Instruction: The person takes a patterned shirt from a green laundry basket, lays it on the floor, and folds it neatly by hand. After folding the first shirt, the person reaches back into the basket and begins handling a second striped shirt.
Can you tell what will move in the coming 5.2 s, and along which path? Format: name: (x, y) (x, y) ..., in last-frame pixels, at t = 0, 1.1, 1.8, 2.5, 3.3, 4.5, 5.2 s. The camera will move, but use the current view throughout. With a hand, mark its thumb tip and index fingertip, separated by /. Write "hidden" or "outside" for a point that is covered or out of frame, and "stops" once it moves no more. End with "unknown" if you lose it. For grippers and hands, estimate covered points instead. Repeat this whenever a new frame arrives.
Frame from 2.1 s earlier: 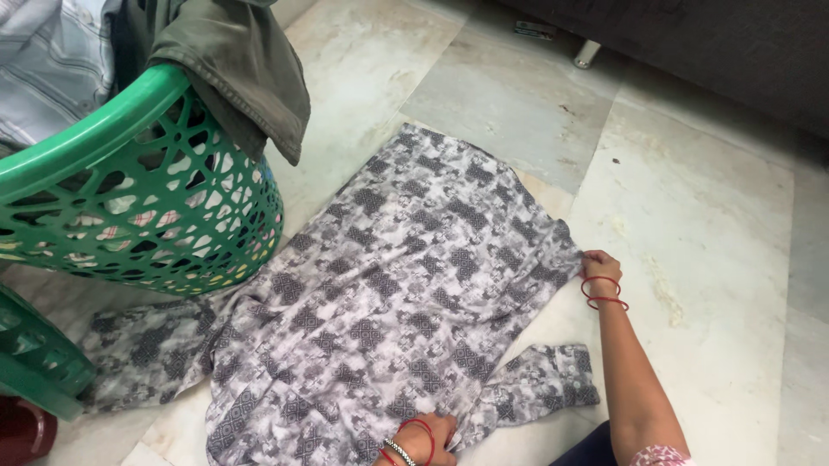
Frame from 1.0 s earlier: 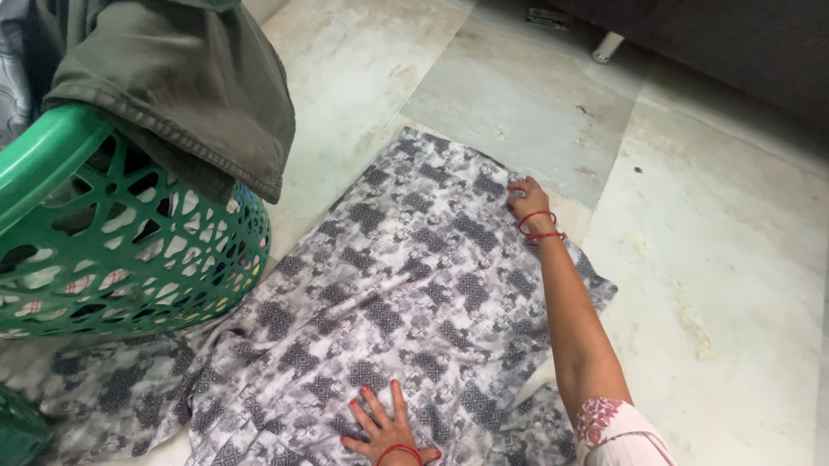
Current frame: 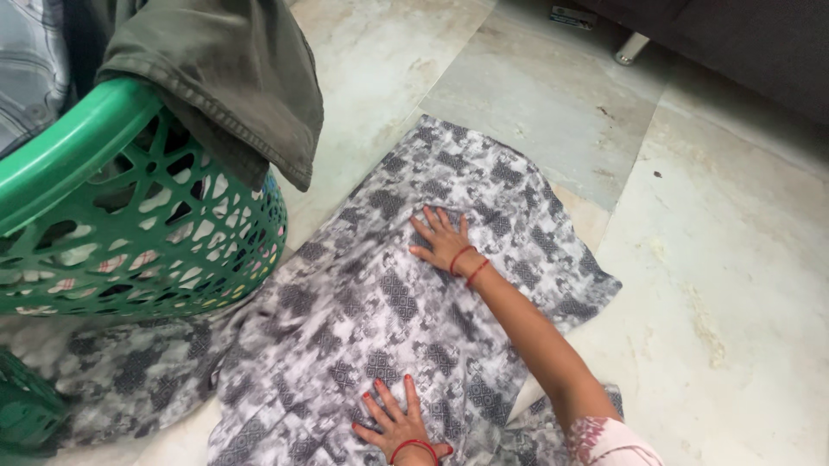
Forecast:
grey and white patterned shirt: (395, 313) (397, 320) (402, 324) (400, 324) (401, 317) (407, 315) (465, 351)
left hand: (450, 453)/(401, 377) outside/(497, 432) outside/(510, 458) (452, 444)/(410, 365) (465, 450)/(419, 374) (470, 446)/(423, 375) (393, 371)/(328, 337)
right hand: (408, 250)/(410, 218) (553, 293)/(570, 263) (509, 312)/(516, 281) (529, 278)/(541, 249) (401, 245)/(407, 223) (400, 256)/(399, 229) (625, 304)/(648, 281)

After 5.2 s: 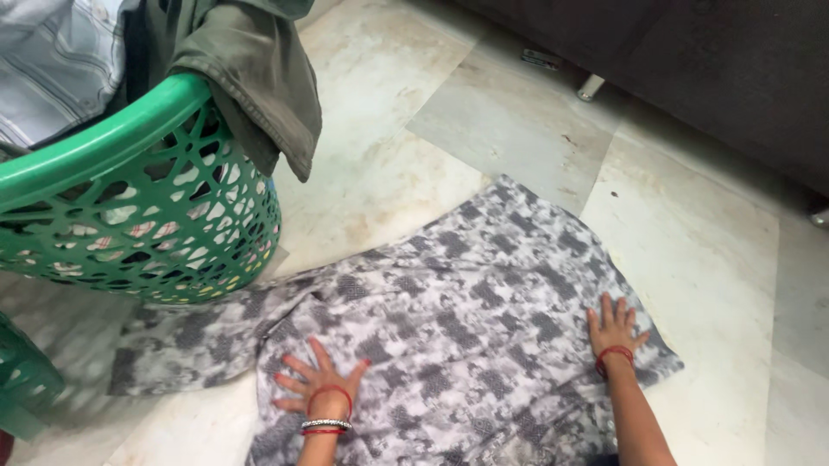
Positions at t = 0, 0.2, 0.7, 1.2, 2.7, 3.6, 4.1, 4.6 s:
grey and white patterned shirt: (440, 347) (460, 354) (459, 348) (455, 340) (433, 347) (426, 337) (424, 325) (422, 326)
left hand: (372, 364)/(311, 331) (402, 416)/(348, 369) (357, 341)/(307, 311) (354, 257)/(340, 250) (403, 424)/(381, 356) outside/(475, 433) (460, 453)/(475, 434) (469, 440)/(483, 421)
right hand: (585, 305)/(605, 284) (598, 318)/(620, 298) (460, 303)/(466, 278) (449, 291)/(470, 261) (465, 378)/(469, 338) (425, 337)/(420, 306) (388, 260)/(386, 232) (398, 262)/(394, 232)

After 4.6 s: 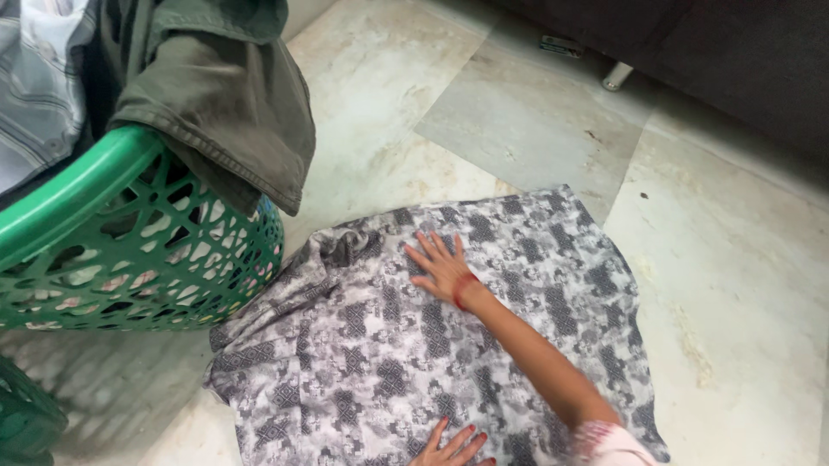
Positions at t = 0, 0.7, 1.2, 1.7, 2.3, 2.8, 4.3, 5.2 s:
grey and white patterned shirt: (434, 347) (428, 342) (426, 343) (425, 342) (419, 351) (421, 347) (412, 335) (412, 351)
left hand: outside/(497, 448) outside/(488, 455) outside/(483, 458) outside/(487, 454) outside/(483, 458) outside/(485, 456) outside/(489, 448) outside/(486, 454)
right hand: (408, 279)/(405, 246) (471, 248)/(472, 221) (598, 298)/(622, 276) (602, 308)/(609, 300) (562, 311)/(564, 303) (544, 268)/(550, 268) (484, 229)/(479, 223) (513, 295)/(512, 289)

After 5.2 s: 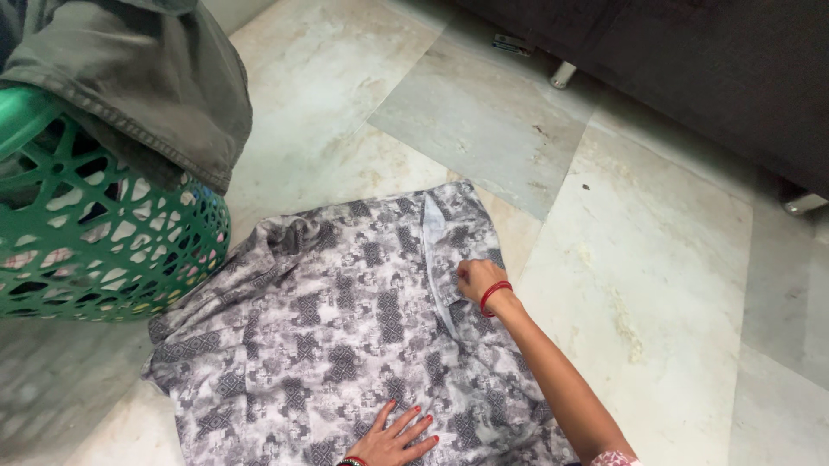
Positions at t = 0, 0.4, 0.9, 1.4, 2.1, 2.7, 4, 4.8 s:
grey and white patterned shirt: (363, 337) (364, 332) (361, 327) (365, 327) (362, 326) (378, 325) (386, 327) (400, 338)
left hand: (420, 458)/(436, 434) (421, 457)/(435, 436) (430, 444)/(441, 427) (426, 451)/(440, 434) (424, 459)/(438, 431) outside/(441, 427) outside/(440, 437) (276, 343)/(238, 315)
right hand: (461, 279)/(461, 273) (439, 223)/(441, 216) (421, 195)/(416, 174) (432, 248)/(437, 229) (462, 247)/(467, 239) (566, 306)/(574, 313) (576, 317)/(594, 308) (484, 289)/(502, 260)

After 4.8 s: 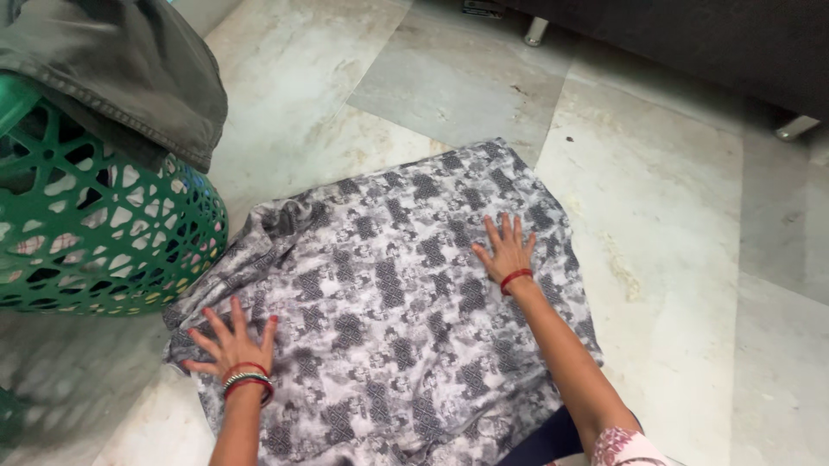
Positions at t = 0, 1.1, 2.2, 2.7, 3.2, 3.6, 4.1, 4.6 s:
grey and white patterned shirt: (395, 300) (399, 253) (404, 266) (407, 272) (405, 269) (402, 253) (400, 238) (390, 243)
left hand: (277, 318)/(236, 296) (299, 266)/(280, 233) (277, 441)/(290, 424) (287, 459)/(294, 451) (267, 421)/(269, 421) (190, 360)/(195, 355) (258, 291)/(236, 280) (305, 358)/(267, 340)
right hand: (472, 245)/(486, 216) (541, 244)/(560, 225) (583, 311)/(586, 309) (584, 327)/(600, 337) (595, 321)/(599, 324) (614, 271)/(627, 267) (565, 251)/(573, 243) (496, 275)/(506, 257)

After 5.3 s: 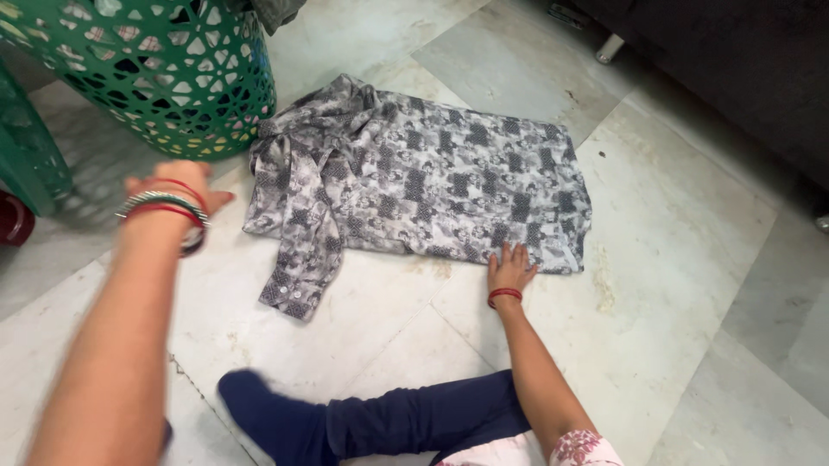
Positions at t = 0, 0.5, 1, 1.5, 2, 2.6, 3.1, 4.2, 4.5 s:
left hand: (231, 200)/(206, 172) (182, 187)/(177, 156) (263, 235)/(257, 227) (274, 243)/(272, 218) (269, 238)/(272, 219) (291, 237)/(278, 231) (266, 225)/(262, 228) (297, 233)/(299, 237) (265, 251)/(278, 253)
right hand: (491, 253)/(505, 239) (493, 242)/(510, 228) (552, 266)/(583, 261) (557, 260)/(577, 268) (570, 280)/(580, 279) (566, 240)/(570, 228) (587, 232)/(585, 234) (418, 245)/(425, 239) (342, 280)/(350, 271)

